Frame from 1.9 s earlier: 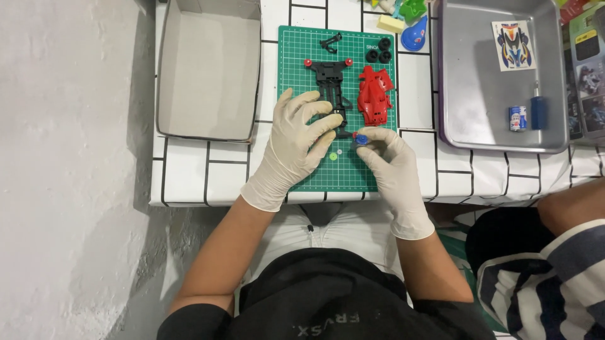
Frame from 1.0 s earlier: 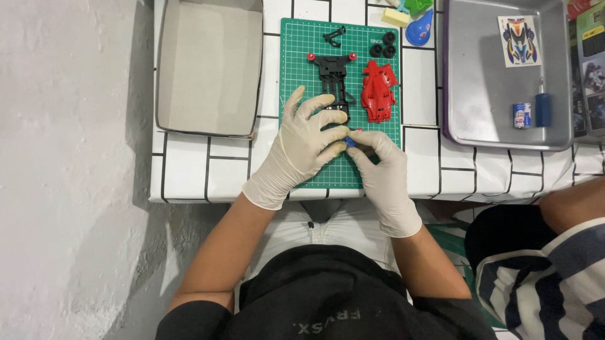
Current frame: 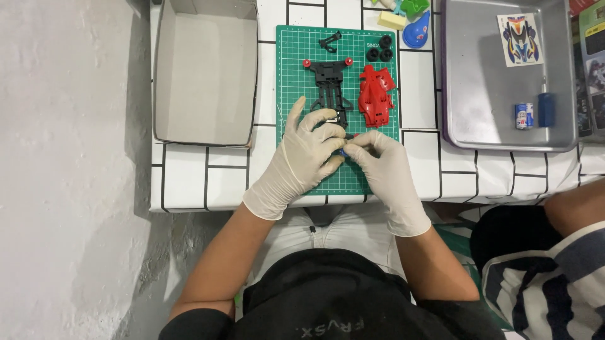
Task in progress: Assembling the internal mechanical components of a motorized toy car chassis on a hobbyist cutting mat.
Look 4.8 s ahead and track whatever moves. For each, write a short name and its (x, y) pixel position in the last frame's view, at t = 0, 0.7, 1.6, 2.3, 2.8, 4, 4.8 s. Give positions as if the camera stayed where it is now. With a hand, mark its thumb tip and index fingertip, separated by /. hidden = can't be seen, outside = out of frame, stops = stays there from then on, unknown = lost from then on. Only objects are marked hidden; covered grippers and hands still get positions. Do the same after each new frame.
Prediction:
small silver motor with blue cap: (342, 152) hidden (339, 157) (358, 167) (338, 117) (328, 116) (328, 119)
left hand: (347, 154)/(342, 144) (347, 153)/(341, 147) (338, 162)/(337, 140) (355, 179)/(344, 126) (339, 145)/(321, 97) (336, 141)/(321, 105) (338, 141)/(322, 105)
right hand: (341, 145)/(344, 146) (339, 148)/(342, 152) (376, 170)/(361, 170) (360, 168)/(351, 153) (343, 124)/(338, 108) (338, 121)/(340, 118) (340, 120)/(334, 115)

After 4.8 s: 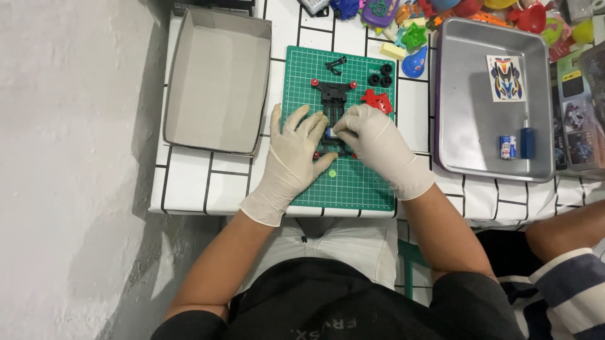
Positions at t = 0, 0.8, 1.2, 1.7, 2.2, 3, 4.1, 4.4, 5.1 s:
small silver motor with blue cap: (332, 133) (342, 139) (336, 135) (328, 127) (327, 121) stops
black toy car chassis with red rollers: (333, 112) (333, 112) (332, 116) (312, 120) (312, 122) (339, 124) stops
small green gear: (332, 174) (332, 174) (332, 174) (332, 174) (332, 174) hidden (339, 173) (331, 147) (342, 100)
metal axle with black wheel: (304, 151) (304, 151) (304, 151) hidden hidden (278, 164) hidden hidden (347, 165)
left hand: (339, 155)/(326, 121) (311, 137)/(316, 125) (333, 142)/(325, 120) (330, 156)/(318, 129) (289, 156)/(295, 141) (275, 160)/(273, 150) (345, 183)/(341, 164) (335, 152)/(338, 142) (345, 98)/(350, 95)
right hand: (341, 135)/(337, 131) (351, 171)/(350, 157) (349, 154)/(340, 150) (356, 136)/(342, 132) (346, 136)/(334, 133) (311, 153)/(317, 154) (338, 179)/(343, 170) (344, 185)/(345, 162) (345, 170)/(339, 159)

